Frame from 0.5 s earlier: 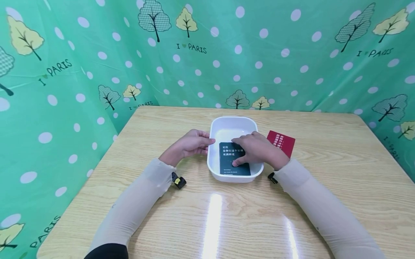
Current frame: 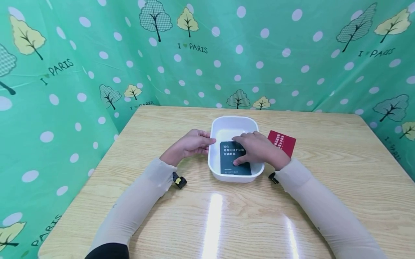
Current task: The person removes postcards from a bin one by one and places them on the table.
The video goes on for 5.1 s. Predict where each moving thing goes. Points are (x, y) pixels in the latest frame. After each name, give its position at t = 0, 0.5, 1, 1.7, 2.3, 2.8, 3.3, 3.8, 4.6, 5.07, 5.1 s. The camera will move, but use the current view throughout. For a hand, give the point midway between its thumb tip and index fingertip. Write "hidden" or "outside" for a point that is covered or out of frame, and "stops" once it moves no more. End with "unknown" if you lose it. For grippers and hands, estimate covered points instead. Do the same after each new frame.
dark green postcard with white text and planet drawings: (235, 158) (235, 156) (237, 154) (239, 149) (243, 130) (261, 114) (285, 107) (291, 121) (281, 143) (279, 146) (279, 147)
right hand: (231, 152) (232, 150) (236, 141) (238, 134) (251, 115) (274, 100) (302, 89) (306, 103) (285, 130) (283, 135) (283, 135)

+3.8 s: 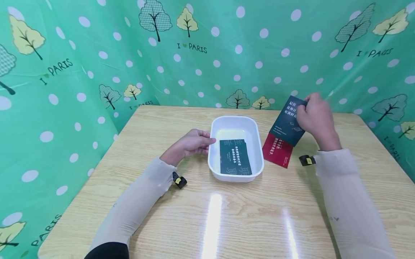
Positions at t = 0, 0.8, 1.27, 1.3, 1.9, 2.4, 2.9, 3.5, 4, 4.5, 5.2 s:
dark green postcard with white text and planet drawings: (290, 121) (280, 143) (278, 146) stops
right hand: (305, 103) (284, 129) (282, 135) (282, 135) (281, 137) (281, 139) (280, 138) (264, 124) (239, 130) (233, 138) (231, 147)

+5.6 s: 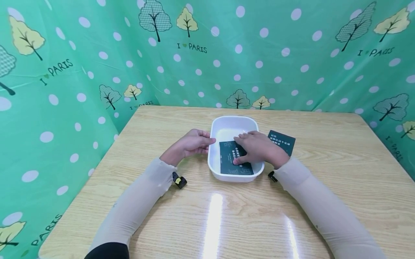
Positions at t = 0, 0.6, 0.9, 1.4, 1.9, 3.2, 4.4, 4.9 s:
dark green postcard with two columns of white text: (235, 158) (237, 158) (237, 157) (238, 155) (239, 153) (252, 119) (288, 117) (286, 133)
right hand: (232, 150) (231, 151) (231, 150) (232, 147) (234, 141) (261, 106) (302, 98) (290, 114)

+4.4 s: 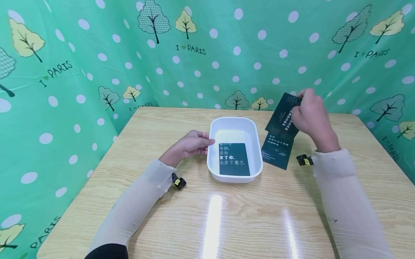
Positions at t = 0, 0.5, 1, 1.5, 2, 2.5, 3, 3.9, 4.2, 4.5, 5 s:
dark green postcard with two columns of white text: (285, 117) (284, 134) (278, 144) (277, 148) stops
right hand: (300, 99) (288, 115) (280, 127) (279, 135) (279, 135) (279, 138) (278, 139) (270, 125) (258, 122) (244, 126) (233, 138)

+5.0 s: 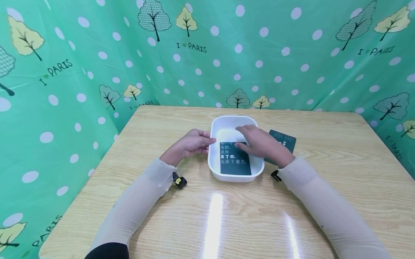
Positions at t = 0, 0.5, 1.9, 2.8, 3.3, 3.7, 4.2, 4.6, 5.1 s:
dark green postcard with large gray and white characters: (235, 158) (235, 158) (236, 156) (236, 153) (236, 145) (245, 132) (258, 120) (277, 110) (290, 116)
right hand: (234, 137) (230, 148) (231, 147) (232, 137) (239, 127) (249, 115) (268, 103) (291, 91) (304, 95)

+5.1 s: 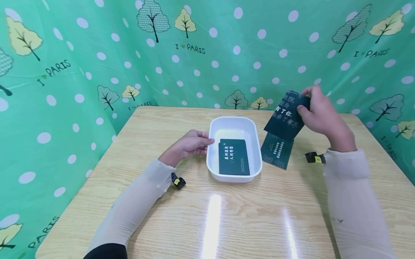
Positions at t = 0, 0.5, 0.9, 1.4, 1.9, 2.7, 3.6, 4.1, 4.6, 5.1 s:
dark green postcard with large gray and white characters: (287, 117) (288, 129) (281, 140) (278, 146) (276, 148) stops
right hand: (301, 96) (294, 110) (287, 121) (280, 133) (277, 137) (275, 139) (254, 121) (236, 131) (227, 142) (226, 148)

